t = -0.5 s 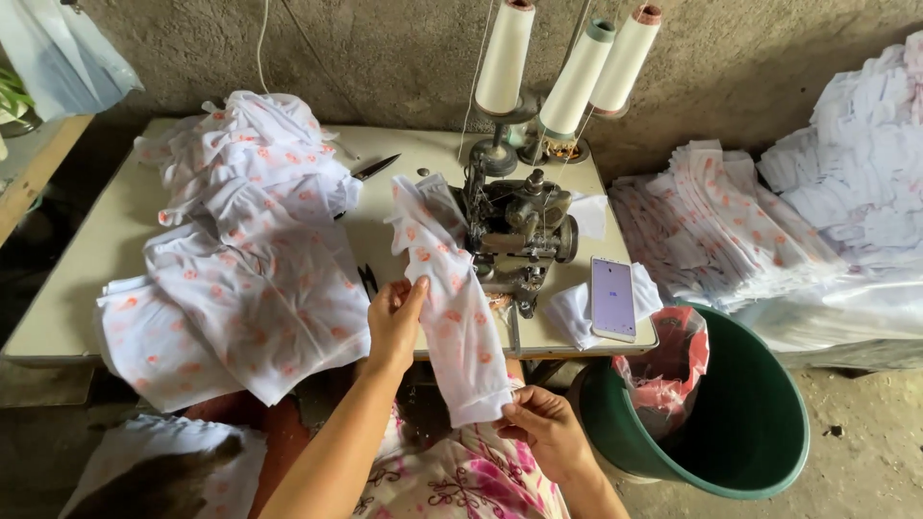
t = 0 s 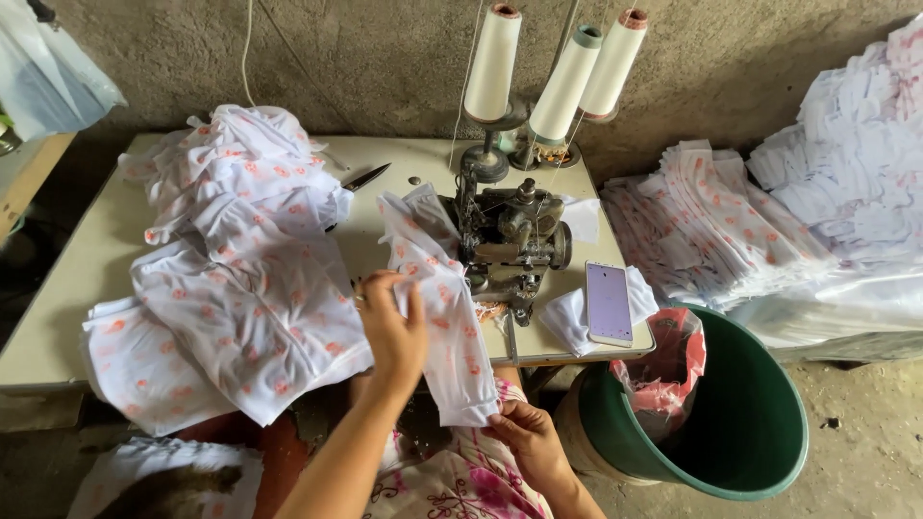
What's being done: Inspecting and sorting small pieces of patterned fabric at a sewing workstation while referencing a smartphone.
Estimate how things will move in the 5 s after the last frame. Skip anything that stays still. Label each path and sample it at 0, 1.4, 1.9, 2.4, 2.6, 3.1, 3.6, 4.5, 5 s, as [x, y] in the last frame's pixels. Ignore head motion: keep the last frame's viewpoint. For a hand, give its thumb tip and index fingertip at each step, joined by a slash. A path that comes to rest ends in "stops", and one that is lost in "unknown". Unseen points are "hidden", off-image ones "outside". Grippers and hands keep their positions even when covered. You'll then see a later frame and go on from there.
white garment with orange print: [447, 310] [431, 278] [420, 279] [411, 253] [412, 249] [410, 252] [425, 246] [442, 328] [393, 372]
left hand: [416, 286]/[408, 284] [469, 293]/[469, 273] [471, 296]/[466, 275] [472, 300]/[466, 282] [468, 296]/[465, 275] [442, 239]/[438, 224] [423, 208]/[419, 208] [441, 360]/[438, 345] [321, 328]/[330, 316]
right hand: [493, 417]/[494, 420] [473, 412]/[474, 411] [462, 382]/[466, 374] [464, 345]/[466, 344] [464, 333]/[475, 332] [463, 299]/[457, 291] [464, 291]/[458, 275] [477, 303]/[477, 300] [522, 373]/[522, 374]

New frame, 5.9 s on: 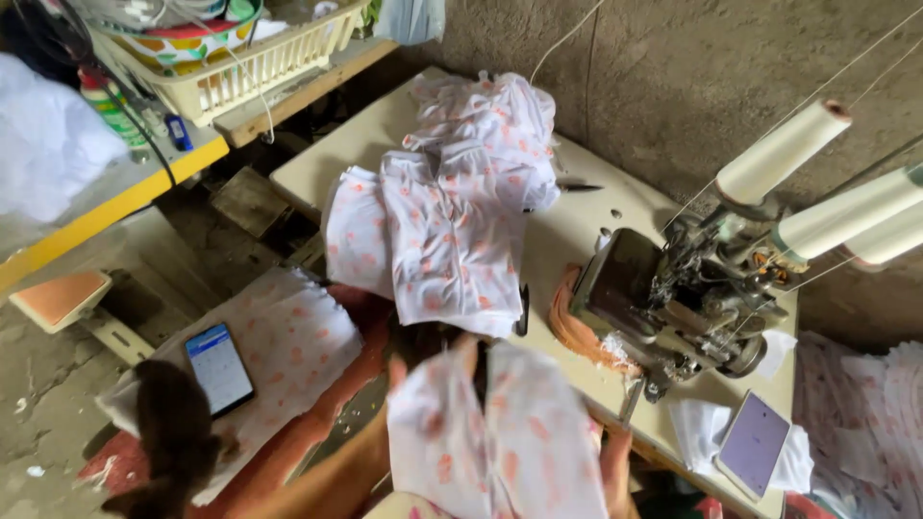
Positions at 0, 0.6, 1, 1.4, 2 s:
white garment with orange print: [493, 432] [471, 306] [467, 164] [447, 239] [463, 249]
left hand: [421, 430]/[475, 414] [428, 243]/[409, 254] [383, 148]/[380, 140] [396, 294]/[370, 280] [476, 433]/[476, 412]
right hand: [558, 506]/[557, 498] [558, 273]/[556, 298] [543, 186]/[548, 190] [499, 300]/[516, 287] [616, 451]/[635, 437]

